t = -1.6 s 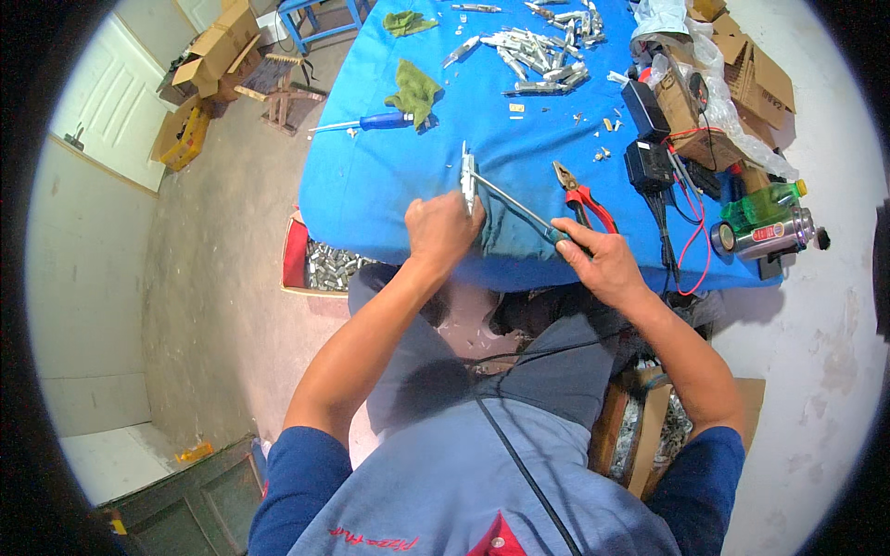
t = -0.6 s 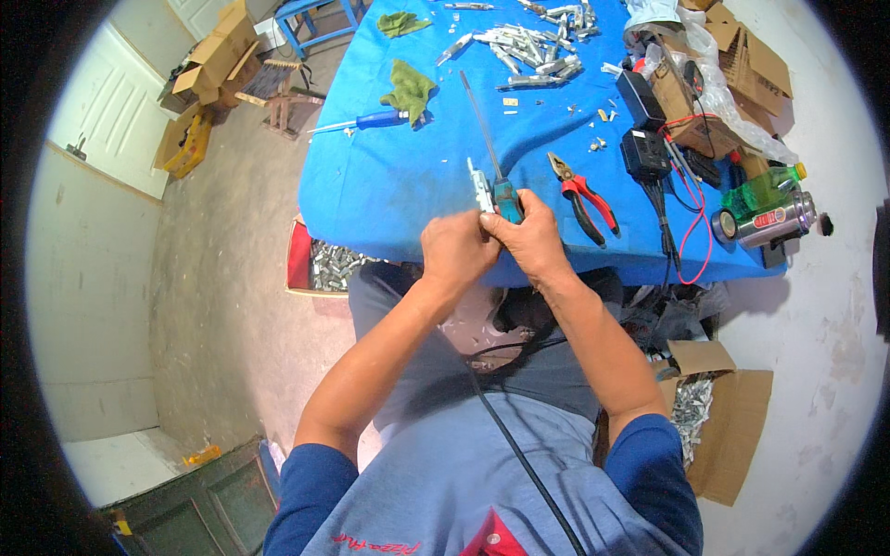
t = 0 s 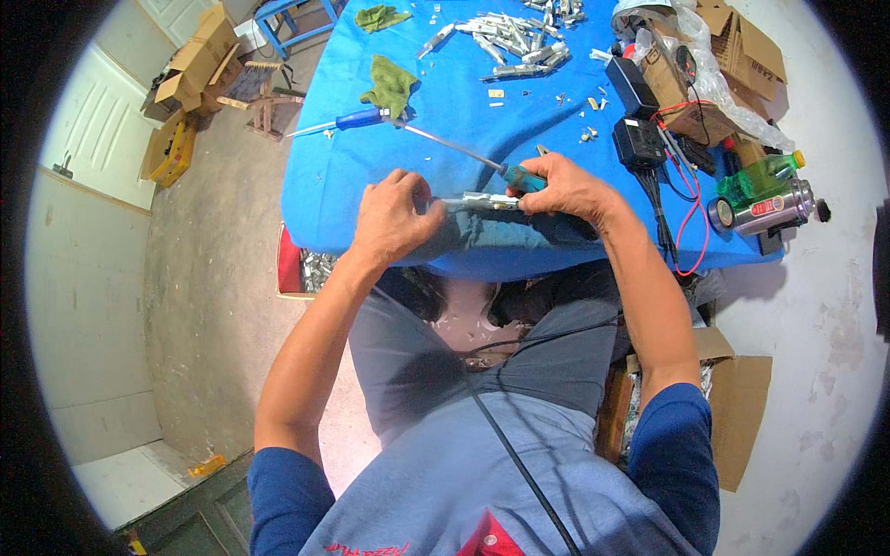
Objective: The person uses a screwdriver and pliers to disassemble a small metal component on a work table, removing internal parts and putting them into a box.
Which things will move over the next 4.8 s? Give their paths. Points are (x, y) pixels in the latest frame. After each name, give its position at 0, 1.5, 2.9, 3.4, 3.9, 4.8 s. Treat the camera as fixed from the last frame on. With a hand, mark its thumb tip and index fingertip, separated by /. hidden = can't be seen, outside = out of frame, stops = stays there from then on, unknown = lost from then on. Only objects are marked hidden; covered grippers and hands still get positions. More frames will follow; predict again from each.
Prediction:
teal-handled screwdriver: (485, 161) (559, 221) (564, 205) (554, 186) (546, 173) (556, 183)
small cylindrical metal component: (483, 203) (477, 186) (474, 188) (473, 184) stops
left hand: (440, 206)/(422, 202) (463, 213)/(446, 213) (462, 212)/(444, 216) (463, 212)/(444, 216) stops
right hand: (523, 207)/(514, 198) (602, 257)/(592, 225) (611, 223)/(595, 202) (602, 190)/(583, 175) (585, 167)/(575, 164) (593, 181)/(581, 179)

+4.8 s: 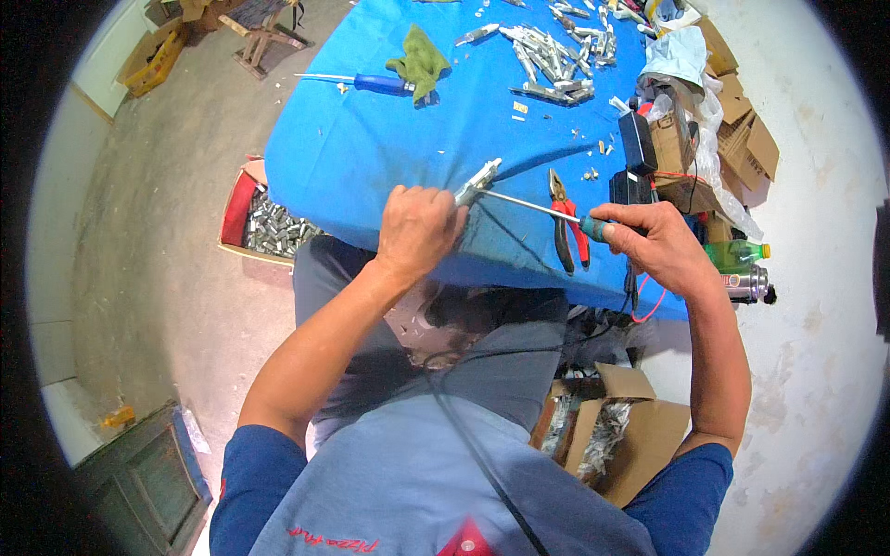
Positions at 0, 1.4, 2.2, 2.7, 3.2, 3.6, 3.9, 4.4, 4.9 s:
teal-handled screwdriver: (567, 217) (569, 208) (551, 236) (561, 227) (563, 215) (551, 242) (522, 264) (547, 257) (548, 234)
small cylindrical metal component: (476, 183) (473, 204) (468, 193) (469, 197) (472, 211) (469, 221) (451, 184) (457, 193) (459, 190)
left hand: (463, 211)/(441, 215) (456, 226)/(436, 226) (451, 222)/(429, 221) (452, 226)/(428, 225) (450, 234)/(429, 231) (445, 232)/(422, 224) (439, 214)/(413, 213) stops
right hand: (605, 227)/(589, 220) (605, 209)/(591, 204) (585, 257)/(576, 234) (598, 248)/(586, 225) (599, 220)/(586, 215) (591, 244)/(571, 245) (558, 284)/(541, 274) (575, 282)/(569, 259) (582, 259)/(572, 238)

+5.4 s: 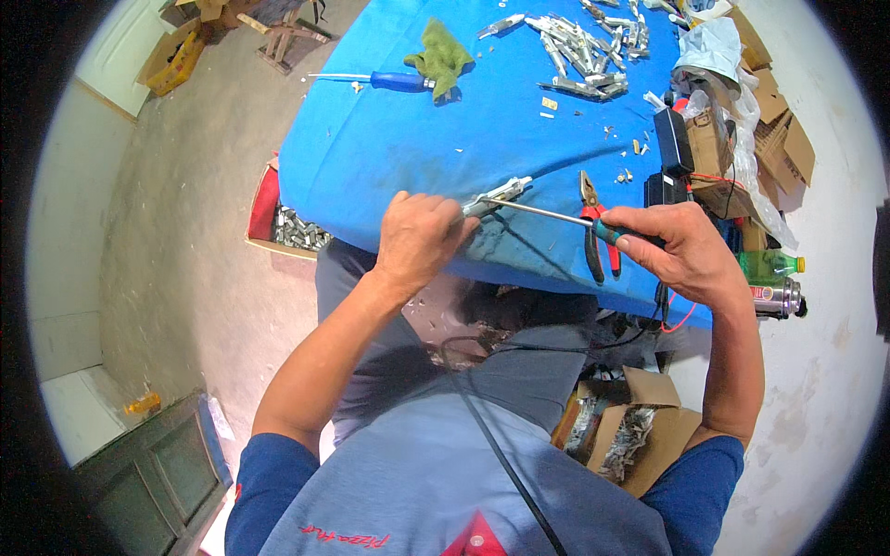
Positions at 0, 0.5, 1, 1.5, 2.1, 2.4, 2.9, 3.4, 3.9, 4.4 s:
teal-handled screwdriver: (581, 221) (586, 236) (584, 226) (582, 235) (586, 262) (582, 251) (579, 241) (575, 240) (568, 243) (588, 245)
left hand: (472, 225)/(449, 225) (471, 224)/(448, 224) (470, 225)/(448, 226) (467, 224)/(445, 227) (464, 221)/(438, 223) (464, 221)/(438, 223) (444, 224)/(415, 226) (461, 228)/(437, 231) stops
right hand: (623, 245)/(611, 222) (623, 264)/(615, 239) (625, 247)/(610, 223) (619, 242)/(602, 237) (615, 281)/(605, 263) (607, 272)/(601, 247) (612, 257)/(600, 236) (615, 258)/(601, 236) (608, 250)/(593, 247) (618, 266)/(611, 243)

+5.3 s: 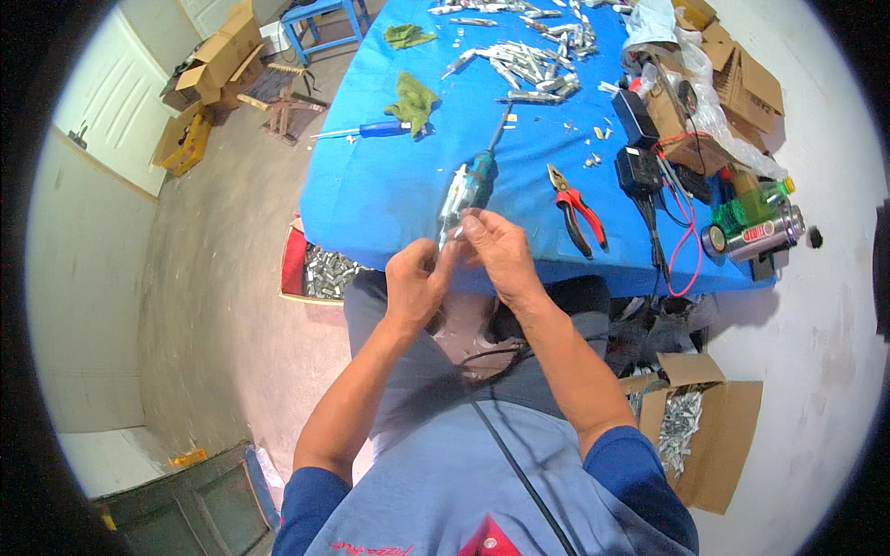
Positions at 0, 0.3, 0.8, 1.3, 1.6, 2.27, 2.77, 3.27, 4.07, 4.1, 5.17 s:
small cylindrical metal component: (455, 197) (452, 195) (452, 195) (452, 195) (450, 192) (456, 185) (475, 285) (477, 332) (498, 359) (498, 358) (493, 374)
metal casing piece: (451, 236) (532, 280) hidden hidden hidden hidden hidden hidden hidden hidden hidden
left hand: (452, 245)/(434, 267) (482, 327)/(463, 333) (473, 347)/(461, 353) (465, 336)/(454, 348) (446, 333)/(446, 347) (448, 325)/(448, 341) (453, 313)/(467, 339) (495, 342)/(497, 343) (507, 369)/(499, 371) (507, 369)/(499, 372) (497, 378)/(487, 380)
right hand: (467, 222)/(462, 218) (540, 266)/(531, 262) (705, 410)/(699, 414) (501, 260)/(500, 247) (443, 189)/(465, 183) (453, 204)/(459, 188) (480, 309)/(483, 292) (484, 361)/(494, 340) (502, 339)/(504, 339) (502, 339)/(504, 340) (505, 381)/(503, 363)

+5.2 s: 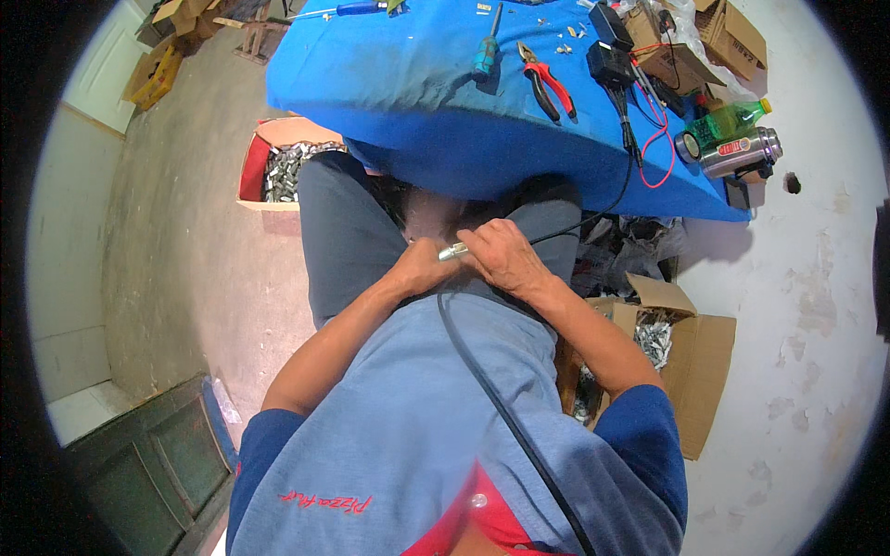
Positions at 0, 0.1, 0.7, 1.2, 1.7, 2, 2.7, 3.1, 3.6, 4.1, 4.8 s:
small cylindrical metal component: (453, 252) (453, 249) (452, 250) (451, 241) (438, 232) (449, 239) (440, 225) (454, 240) (442, 233) (427, 227) (436, 231)
left hand: (458, 261)/(447, 266) (459, 260)/(448, 264) (463, 260)/(449, 259) (458, 256)/(446, 262) (446, 246)/(438, 256) (457, 252)/(446, 261) (436, 209)/(420, 240) (462, 244)/(448, 267) (447, 244)/(437, 253) (436, 233)/(430, 247) (453, 238)/(444, 253)
right hand: (466, 259)/(464, 236) (465, 257)/(464, 238) (463, 256)/(462, 239) (459, 247)/(460, 240) (446, 238)/(448, 236) (460, 240)/(461, 234) (444, 229)/(455, 233) (463, 243)/(469, 241) (449, 236)/(458, 238) (436, 224)/(441, 234) (684, 319)/(695, 325)

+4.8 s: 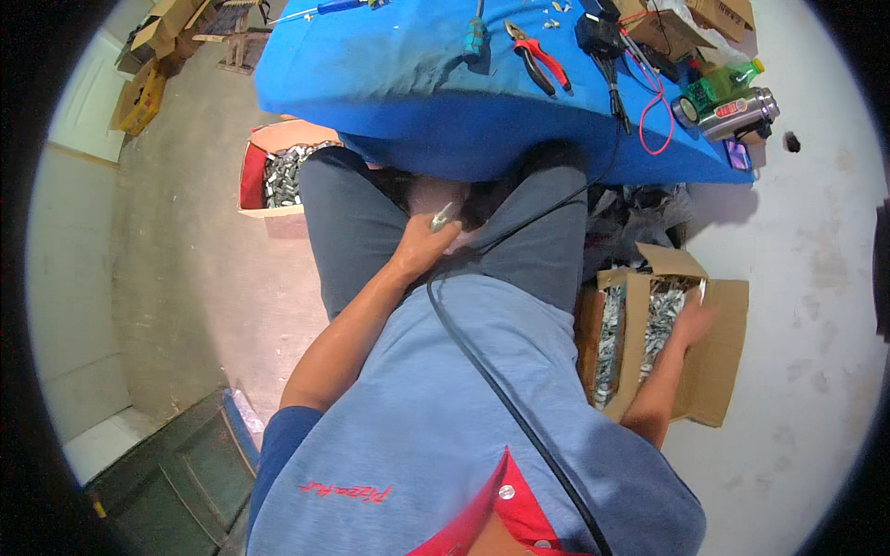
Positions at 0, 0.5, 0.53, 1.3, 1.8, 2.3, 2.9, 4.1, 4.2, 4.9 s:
red and black pliers: (528, 49) (528, 49) (528, 49) (528, 49) (528, 49) (528, 49) (528, 49) (571, 191) (551, 204) (480, 245)
small cylindrical metal component: (442, 217) (442, 231) (441, 231) (451, 235) (450, 232) (450, 228) (450, 224) (439, 220) stops
left hand: (461, 222)/(452, 238) (461, 233)/(457, 241) (460, 234)/(455, 242) (468, 242)/(464, 244) (470, 236)/(462, 245) (471, 234)/(461, 243) (468, 229)/(460, 239) (460, 219)/(449, 236) stops
right hand: (697, 287)/(709, 292) (460, 217)/(456, 207) (455, 217)/(452, 209) (452, 215)/(454, 227) (453, 216)/(449, 223) (453, 214)/(451, 223) (463, 207)/(459, 213) (587, 236)/(535, 201) (557, 263)/(518, 225) (519, 275)/(490, 270)

